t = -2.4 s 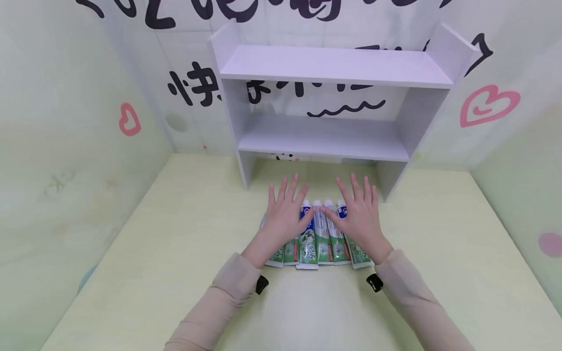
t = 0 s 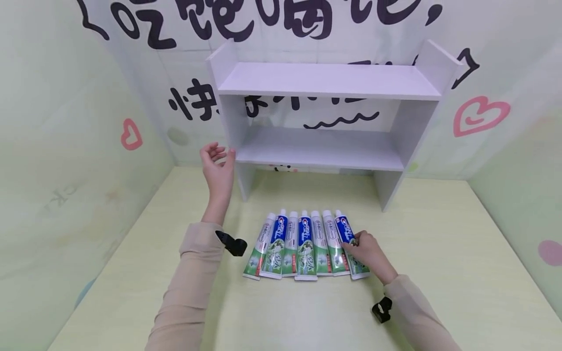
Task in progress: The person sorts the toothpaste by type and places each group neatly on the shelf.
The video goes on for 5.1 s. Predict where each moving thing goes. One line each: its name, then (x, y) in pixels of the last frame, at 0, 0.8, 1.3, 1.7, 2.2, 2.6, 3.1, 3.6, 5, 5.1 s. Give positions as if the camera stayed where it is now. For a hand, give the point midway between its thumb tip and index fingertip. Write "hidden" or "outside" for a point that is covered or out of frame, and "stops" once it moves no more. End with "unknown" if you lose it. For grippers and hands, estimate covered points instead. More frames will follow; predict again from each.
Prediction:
blue and green Crest toothpaste tube: (350, 247) (350, 247) (350, 248) (352, 249) (361, 233) (363, 223) (380, 192) (392, 157) (386, 82) (385, 81)
left hand: (218, 146) (229, 150) stops
right hand: (339, 242) (339, 245) (339, 247) (341, 246) (350, 232) (351, 219) (368, 189) (379, 155) (372, 82) (371, 80)

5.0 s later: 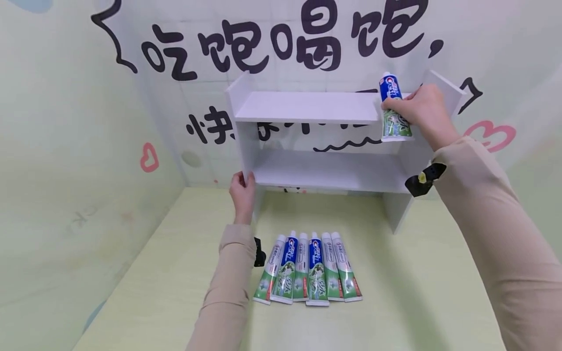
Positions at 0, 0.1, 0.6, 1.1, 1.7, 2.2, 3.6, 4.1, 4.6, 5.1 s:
right hand: (380, 108) (379, 106) (380, 98) (379, 101) (382, 93) (377, 103) (343, 213) (337, 240) (334, 258) (334, 263)

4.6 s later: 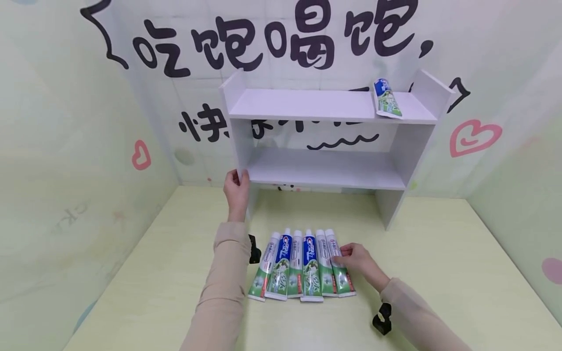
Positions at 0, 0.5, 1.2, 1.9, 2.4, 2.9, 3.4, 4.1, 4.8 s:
white and green toothpaste tube: (338, 263) (338, 263) (338, 263) (338, 264) (339, 264) (342, 254) (348, 238) (361, 210) (372, 184)
right hand: (328, 255) (327, 260) (327, 264) (327, 264) (326, 262) (330, 250) (335, 234) (350, 208) (359, 178)

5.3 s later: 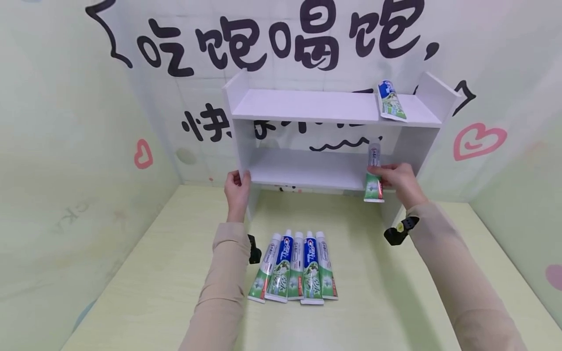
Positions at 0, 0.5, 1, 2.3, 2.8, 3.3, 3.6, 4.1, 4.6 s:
right hand: (362, 171) (360, 169) (362, 170) (361, 164) (346, 186) (339, 202) (332, 216) (323, 241) (317, 256)

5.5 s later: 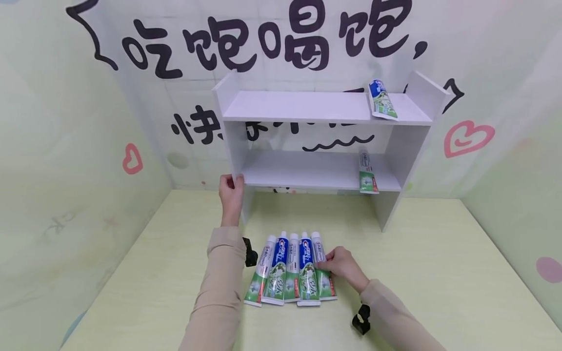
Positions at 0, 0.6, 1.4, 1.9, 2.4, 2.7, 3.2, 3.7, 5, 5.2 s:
white and green toothpaste tube: (322, 267) (323, 268) (329, 260) (327, 249) (329, 219) (329, 208) (328, 189) (327, 178) stops
right hand: (311, 266) (310, 268) (317, 257) (316, 244) (318, 216) (319, 206) (318, 186) (317, 173) stops

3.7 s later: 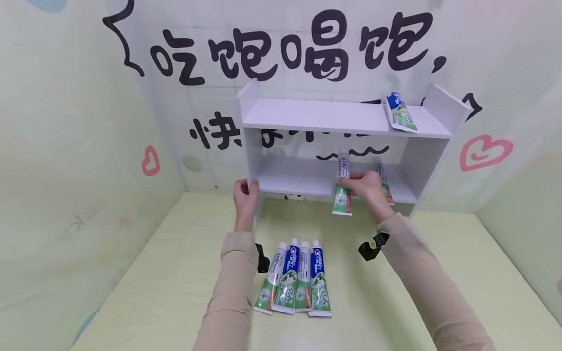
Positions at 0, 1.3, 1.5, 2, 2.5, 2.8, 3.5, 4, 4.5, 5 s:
right hand: (333, 180) (333, 179) (332, 179) (335, 174) (332, 183) (332, 192) (329, 221) (319, 234) (312, 251) (309, 261)

